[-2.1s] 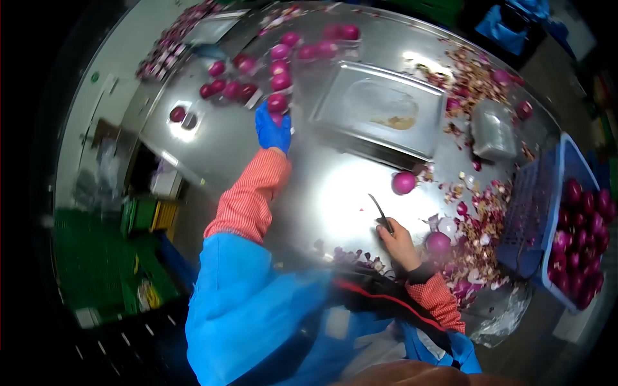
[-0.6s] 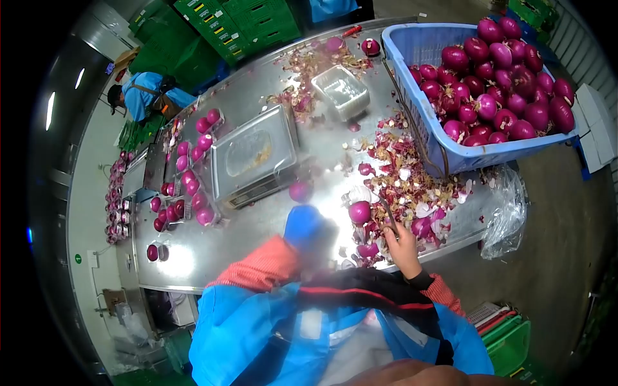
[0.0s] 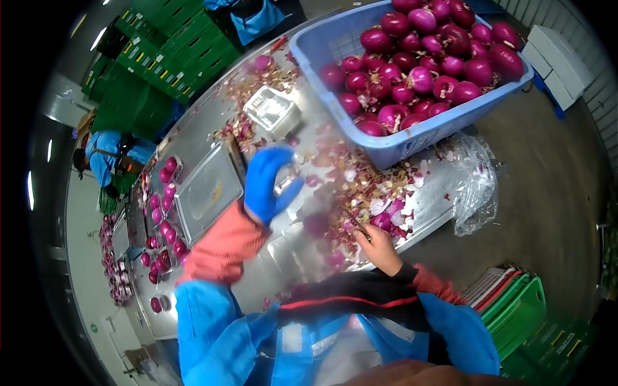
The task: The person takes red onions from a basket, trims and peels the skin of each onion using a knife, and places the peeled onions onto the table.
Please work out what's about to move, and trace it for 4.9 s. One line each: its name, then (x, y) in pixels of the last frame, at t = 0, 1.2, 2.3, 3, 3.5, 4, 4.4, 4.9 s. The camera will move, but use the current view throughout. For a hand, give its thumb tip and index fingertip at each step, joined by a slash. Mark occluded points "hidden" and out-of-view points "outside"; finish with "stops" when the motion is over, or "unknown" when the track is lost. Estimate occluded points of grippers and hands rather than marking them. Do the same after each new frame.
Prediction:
curved paring knife: (358, 226) (420, 201) (385, 212) (358, 225) (350, 223) (363, 226) (388, 203) (407, 206)
bright purple onion: hidden (393, 68) (348, 224) (332, 237) (297, 252) (284, 269) stops
left hand: (299, 180)/(290, 157) (399, 72)/(393, 58) (345, 245)/(339, 197) (341, 258)/(329, 210) (318, 269)/(299, 232) (275, 213)/(271, 193) (407, 110)/(418, 91) (407, 113)/(419, 90)
right hand: (356, 233)/(355, 227) (416, 211)/(412, 210) (370, 229)/(369, 202) (372, 229)/(368, 216) (344, 242)/(347, 233) (357, 231)/(360, 221) (381, 209)/(385, 208) (397, 210)/(401, 208)

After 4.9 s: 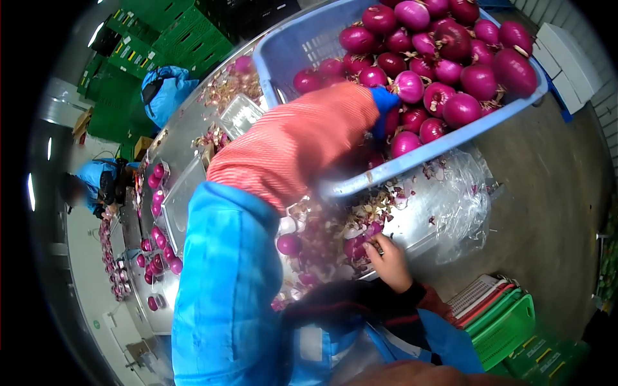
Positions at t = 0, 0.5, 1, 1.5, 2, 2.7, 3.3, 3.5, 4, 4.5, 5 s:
curved paring knife: (375, 245) (341, 243) (339, 258) (309, 252) (312, 269) (274, 262) (252, 251) (247, 249) (214, 261) (237, 251) (263, 250)
bright purple onion: (254, 292) (254, 292) hidden hidden hidden (243, 298) (271, 284) (271, 283) (174, 261) (185, 214) (165, 229)
large dark red onion: (388, 120) (297, 226) (272, 273) (285, 268) (282, 279) (274, 279) (257, 262) (259, 260) (165, 246) (175, 211) (159, 224)
clear plastic tray: (269, 268) (269, 268) (269, 268) (269, 268) (269, 268) (269, 268) (271, 271) (269, 271) (172, 256) (181, 215) (146, 241)
clear plastic tray: hidden hidden hidden hidden hidden hidden hidden hidden (309, 208) (309, 208) (289, 218)
left hand: (384, 134)/(402, 103) (285, 258)/(299, 189) (249, 286)/(274, 250) (283, 296)/(274, 242) (286, 305)/(275, 254) (250, 300)/(239, 281) (263, 297)/(256, 288) (255, 288)/(257, 283) (165, 271)/(166, 268) (181, 223)/(180, 224) (260, 241)/(253, 226)
right hand: (362, 249)/(368, 246) (359, 254)/(353, 241) (342, 265)/(337, 248) (310, 270)/(307, 267) (326, 273)/(318, 261) (273, 287)/(273, 263) (257, 264)/(249, 247) (256, 258)/(255, 251) (218, 274)/(220, 267) (239, 264)/(242, 260) (258, 261)/(258, 258)

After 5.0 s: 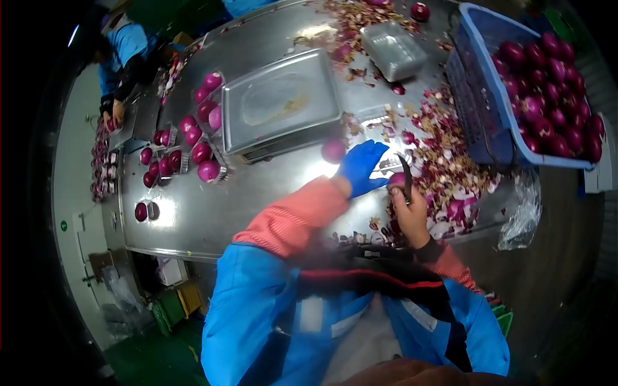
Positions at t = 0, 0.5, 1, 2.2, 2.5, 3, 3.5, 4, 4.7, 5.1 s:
curved paring knife: (407, 179) (449, 205) (475, 209) (519, 210) (535, 209) (497, 213) (484, 222) (505, 219) (509, 201) (504, 216)
dark red onion: hidden hidden (531, 98) (536, 223) (534, 227) (501, 217) (490, 227) (503, 222) (500, 222) (482, 215)
clear plastic tray: (382, 159) (353, 208) hidden hidden hidden (360, 191) stops
left hand: (380, 170)/(382, 151) (375, 225)/(369, 211) (519, 112)/(520, 100) (523, 213)/(518, 189) (509, 233)/(525, 193) (489, 220)/(484, 188) (473, 237)/(479, 203) (482, 235)/(493, 200) (471, 232)/(498, 186) (468, 227)/(475, 184)
right hand: (395, 191)/(391, 187) (441, 214)/(439, 207) (471, 212)/(469, 209) (523, 222)/(534, 205) (522, 224)/(523, 204) (487, 225)/(497, 207) (494, 226)/(498, 216) (498, 225)/(504, 211) (496, 210)/(490, 205) (491, 223)/(502, 204)

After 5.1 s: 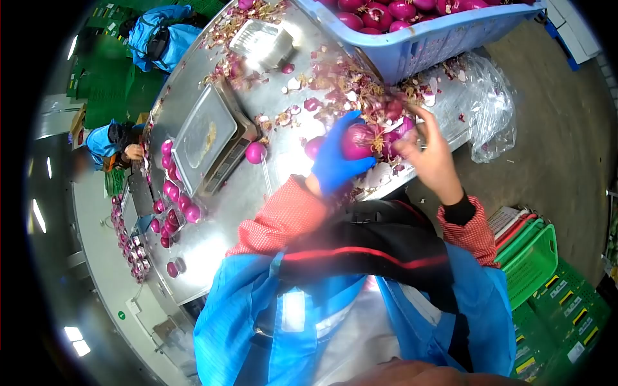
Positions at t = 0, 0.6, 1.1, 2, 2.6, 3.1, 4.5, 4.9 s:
curved paring knife: (415, 125) (388, 151) (346, 145) (294, 139) (294, 151) (270, 189) (268, 189) (280, 178)
dark red onion: (359, 142) (346, 152) (285, 197) (273, 197) (302, 194) (239, 240) hidden hidden
small peeled purple onion: (256, 152) (256, 152) (256, 152) (245, 179) (283, 186) (231, 224) (134, 178) hidden
peeled purple onion: (316, 148) (316, 148) (310, 151) (262, 177) (292, 165) (245, 218) hidden hidden
clear plastic tray: (283, 171) (283, 171) (283, 171) (283, 171) (297, 183) (241, 230) (136, 178) hidden
left hand: (373, 161)/(357, 112) (361, 170)/(347, 130) (293, 195)/(292, 181) (255, 178)/(244, 170) (283, 199)/(282, 196) (228, 233)/(216, 229) (162, 171)/(150, 169) (259, 59)/(255, 44)
right hand: (394, 143)/(409, 113) (369, 162)/(377, 126) (315, 156)/(311, 142) (296, 149)/(296, 136) (291, 156)/(295, 145) (275, 196)/(274, 186) (270, 197)/(276, 194) (277, 185)/(282, 182)

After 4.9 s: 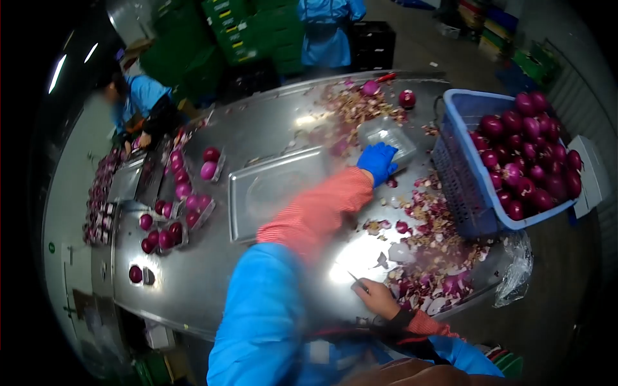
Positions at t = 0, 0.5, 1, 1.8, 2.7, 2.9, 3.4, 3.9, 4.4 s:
curved paring knife: (359, 283) (416, 289) (421, 295) (422, 306) (436, 299) (452, 293) (470, 285) (512, 274) (512, 269)
light purple onion: hidden hidden hidden hidden hidden hidden (523, 177) (558, 180) (523, 278)
clear plastic tray: (387, 142) (390, 140) (389, 147) (378, 212) (322, 288) stops
left hand: (393, 165)/(396, 149) (414, 161)/(403, 154) (415, 161)/(399, 159) (400, 228)/(396, 224) (437, 234)/(440, 227) (528, 191)/(535, 174) (513, 188)/(515, 165) (545, 179)/(541, 155) (517, 297)/(521, 251)
right hand: (355, 288)/(357, 285) (411, 293)/(413, 285) (416, 297)/(418, 294) (417, 309)/(420, 302) (437, 309)/(431, 298) (448, 303)/(448, 284) (469, 289)/(466, 283) (509, 278)/(503, 276) (517, 281)/(525, 262)

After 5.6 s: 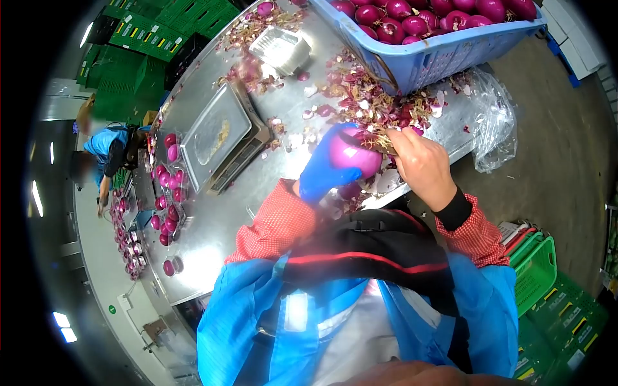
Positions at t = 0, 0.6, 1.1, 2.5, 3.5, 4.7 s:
curved paring knife: (383, 148) (358, 151) (365, 151) (448, 119) (395, 141) (415, 129)
light purple onion: (354, 153) (349, 176) (311, 153) (306, 169) stops
glossy deep red onion: hidden hidden hidden outside (364, 134) (370, 141)
left hand: (362, 172)/(356, 128) (358, 194)/(346, 152) (316, 160)/(309, 138) outside (382, 162)/(344, 103) (381, 163)/(369, 114)
right hand: (398, 149)/(395, 140) (359, 164)/(356, 159) (364, 164)/(360, 160) (436, 118)/(433, 110) (404, 152)/(401, 130) (395, 147)/(402, 158)

